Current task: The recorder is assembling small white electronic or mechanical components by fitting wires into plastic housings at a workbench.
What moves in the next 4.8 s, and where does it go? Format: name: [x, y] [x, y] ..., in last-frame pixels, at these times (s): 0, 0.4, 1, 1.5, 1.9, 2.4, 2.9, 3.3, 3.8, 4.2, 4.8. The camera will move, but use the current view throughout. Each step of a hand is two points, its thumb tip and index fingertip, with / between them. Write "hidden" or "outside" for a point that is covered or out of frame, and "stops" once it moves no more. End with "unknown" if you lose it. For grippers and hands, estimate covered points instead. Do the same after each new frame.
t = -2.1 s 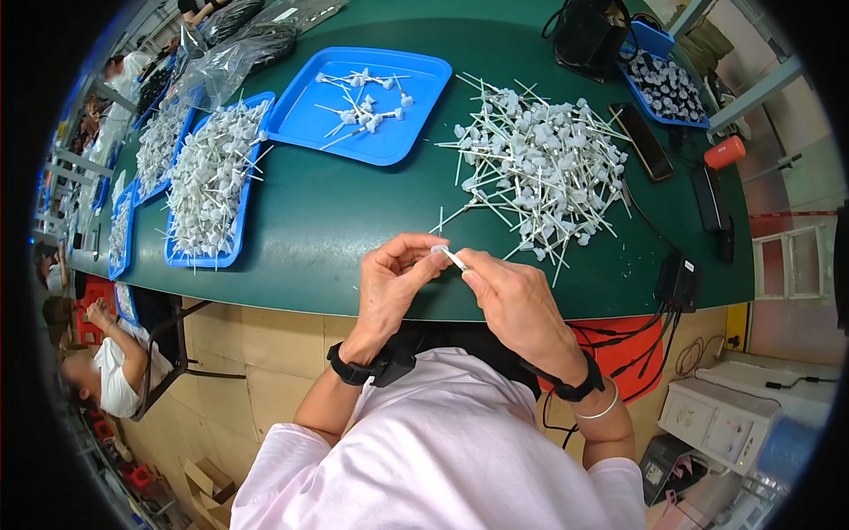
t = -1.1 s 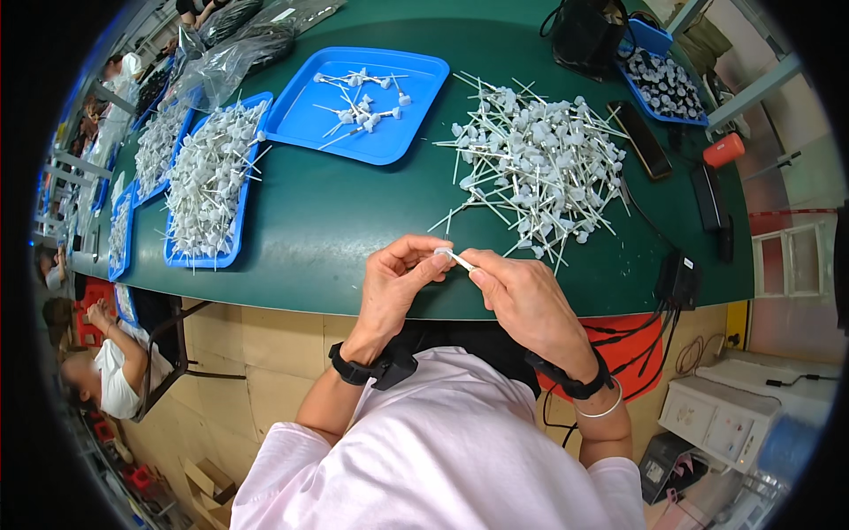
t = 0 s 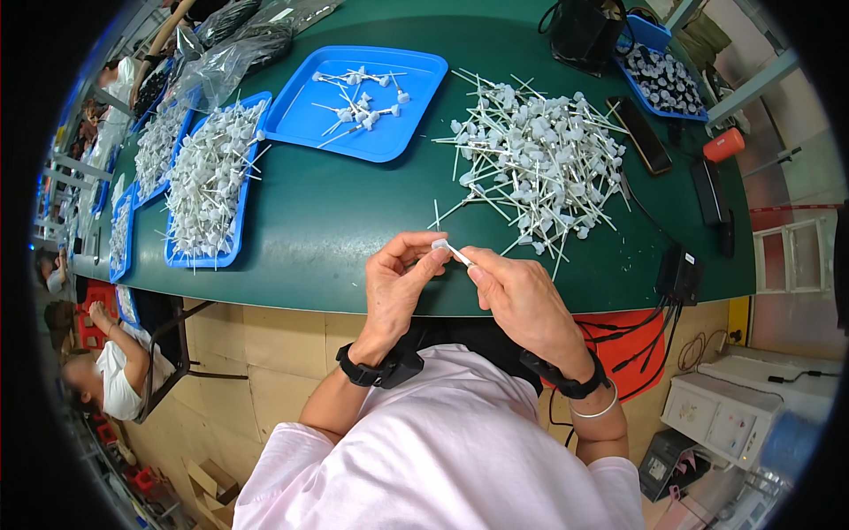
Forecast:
right hand: [473, 269]/[467, 261] [473, 263]/[463, 271] [474, 261]/[462, 267] [475, 269]/[473, 259] [481, 277]/[475, 257] [481, 282]/[471, 249] [480, 284]/[475, 250] stops

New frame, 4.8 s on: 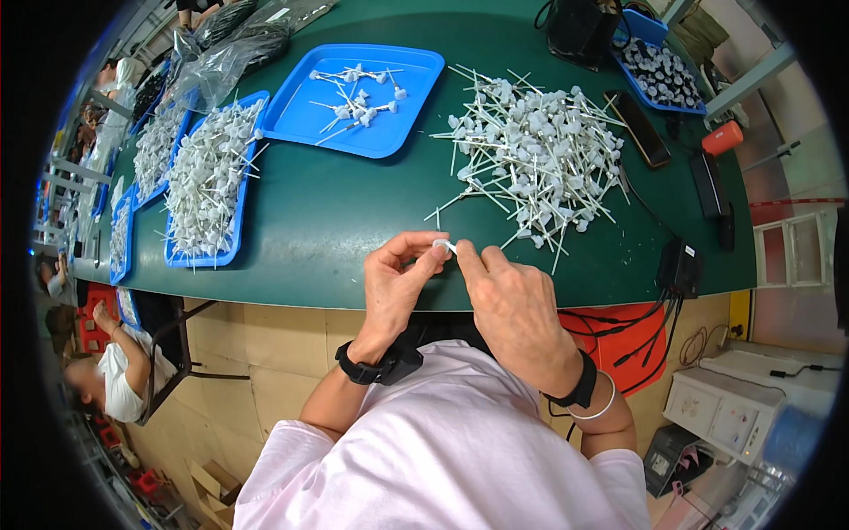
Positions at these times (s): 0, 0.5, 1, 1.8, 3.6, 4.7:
white-tipped tweezers: [454, 249] [459, 247] [457, 248] [489, 248] [488, 264] [471, 264]
white plastic housing with wire: [440, 244] [447, 239] [450, 244] [408, 203] hidden hidden
white plastic housing with wire: hidden hidden hidden hidden [459, 178] [446, 246]
left hand: [441, 249]/[443, 236] [442, 244]/[451, 233] [446, 250]/[453, 237] [406, 216]/[411, 194] [451, 189]/[462, 175] [440, 256]/[441, 237]
right hand: [477, 283]/[475, 256] [487, 278]/[481, 242] [482, 277]/[478, 248] [495, 267]/[485, 220] [489, 285]/[483, 244] [471, 273]/[472, 256]

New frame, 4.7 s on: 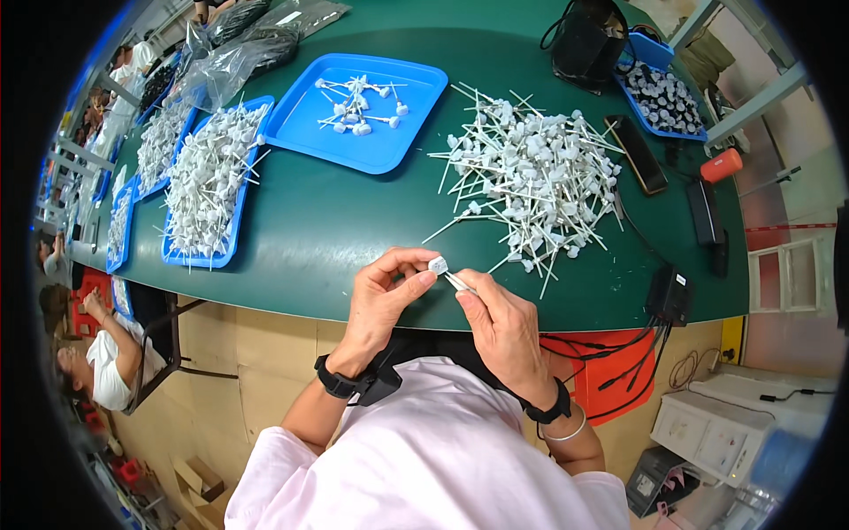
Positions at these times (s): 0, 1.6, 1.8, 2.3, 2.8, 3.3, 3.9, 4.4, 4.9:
left hand: [431, 275]/[433, 256] [443, 287]/[438, 268] [444, 288]/[439, 269] [442, 291]/[440, 270] [440, 291]/[440, 270] [437, 291]/[439, 272] [434, 280]/[438, 262] stops
right hand: [460, 294]/[462, 276] [459, 289]/[459, 268] [459, 290]/[459, 269] [459, 291]/[460, 276] [462, 288]/[463, 286] [463, 283]/[454, 315] [465, 297]/[457, 295] [453, 306]/[457, 286] [454, 299]/[459, 279]

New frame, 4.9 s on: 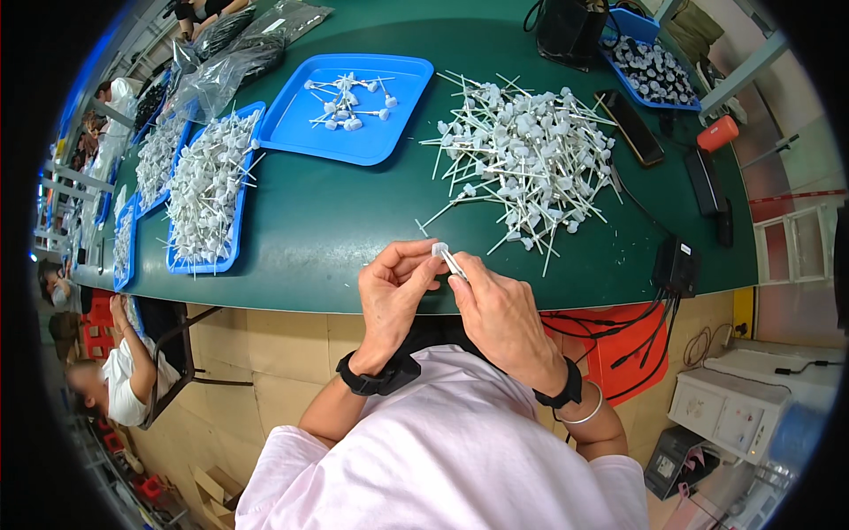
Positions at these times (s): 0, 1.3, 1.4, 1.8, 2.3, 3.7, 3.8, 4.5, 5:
white-tipped tweezers: [455, 268] [456, 267] [456, 266] [455, 264] [459, 265] [476, 271] [477, 270] [469, 255] [457, 252]
left hand: [434, 259]/[433, 243] [436, 262]/[431, 247] [437, 263]/[431, 248] [436, 264]/[430, 249] [436, 261]/[436, 237] [443, 256]/[447, 244] [442, 255]/[446, 245] [441, 254]/[449, 236] [441, 256]/[447, 238]
right hand: [454, 282]/[458, 262] [454, 281]/[461, 264] [454, 280]/[461, 265] [456, 278]/[460, 260] [461, 273]/[452, 261] [486, 268]/[459, 279] [488, 267]/[459, 274] [481, 269]/[477, 248] [480, 269]/[469, 248]

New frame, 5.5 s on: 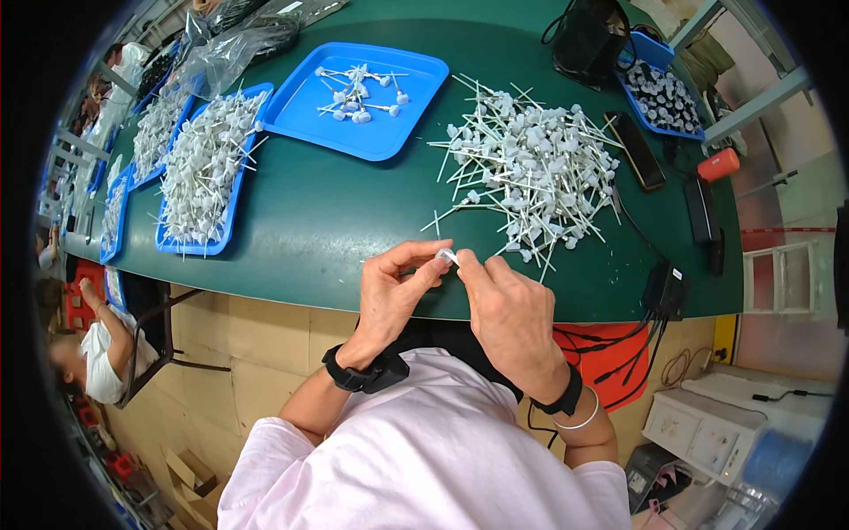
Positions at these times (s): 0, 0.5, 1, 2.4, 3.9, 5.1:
white-tipped tweezers: [455, 260] [476, 266] [472, 277] [464, 281] [452, 277] [457, 264]
white plastic housing with wire: [443, 254] [436, 248] [428, 250] [395, 124] stops
white plastic housing with wire: [472, 197] [472, 197] [472, 197] [472, 197] [434, 246] [442, 257]
left hand: [441, 261]/[446, 243] [431, 248]/[440, 240] [425, 246]/[432, 239] [401, 170]/[404, 150] [434, 263]/[433, 251] [437, 270]/[441, 250]
right hand: [478, 285]/[470, 258] [482, 282]/[487, 260] [479, 291]/[483, 272] [467, 297]/[471, 274] [461, 291]/[464, 266] [465, 279]/[469, 262]

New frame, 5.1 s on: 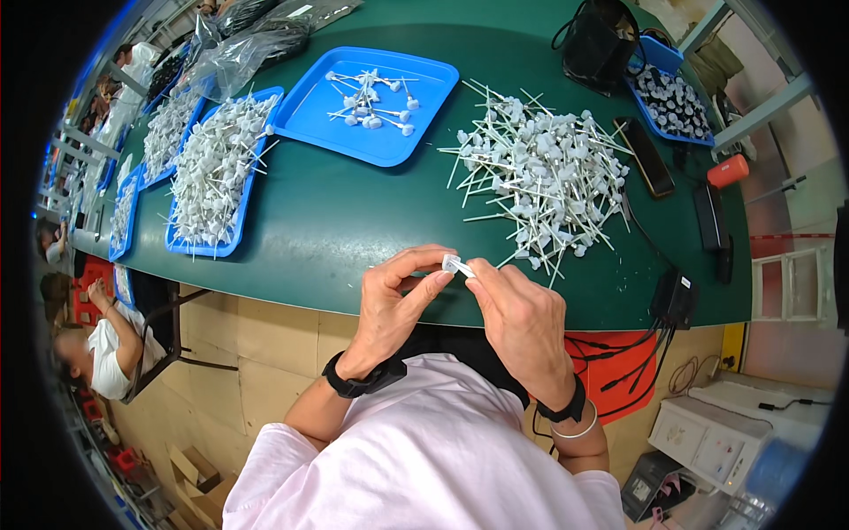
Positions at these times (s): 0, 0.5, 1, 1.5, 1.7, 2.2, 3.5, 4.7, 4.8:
right hand: [474, 286]/[478, 269] [472, 285]/[476, 268] [476, 285]/[478, 266] [479, 286]/[483, 267] [478, 286]/[482, 267] [478, 284]/[482, 267] [480, 287]/[484, 273] [485, 279]/[473, 301] [485, 279]/[472, 302]

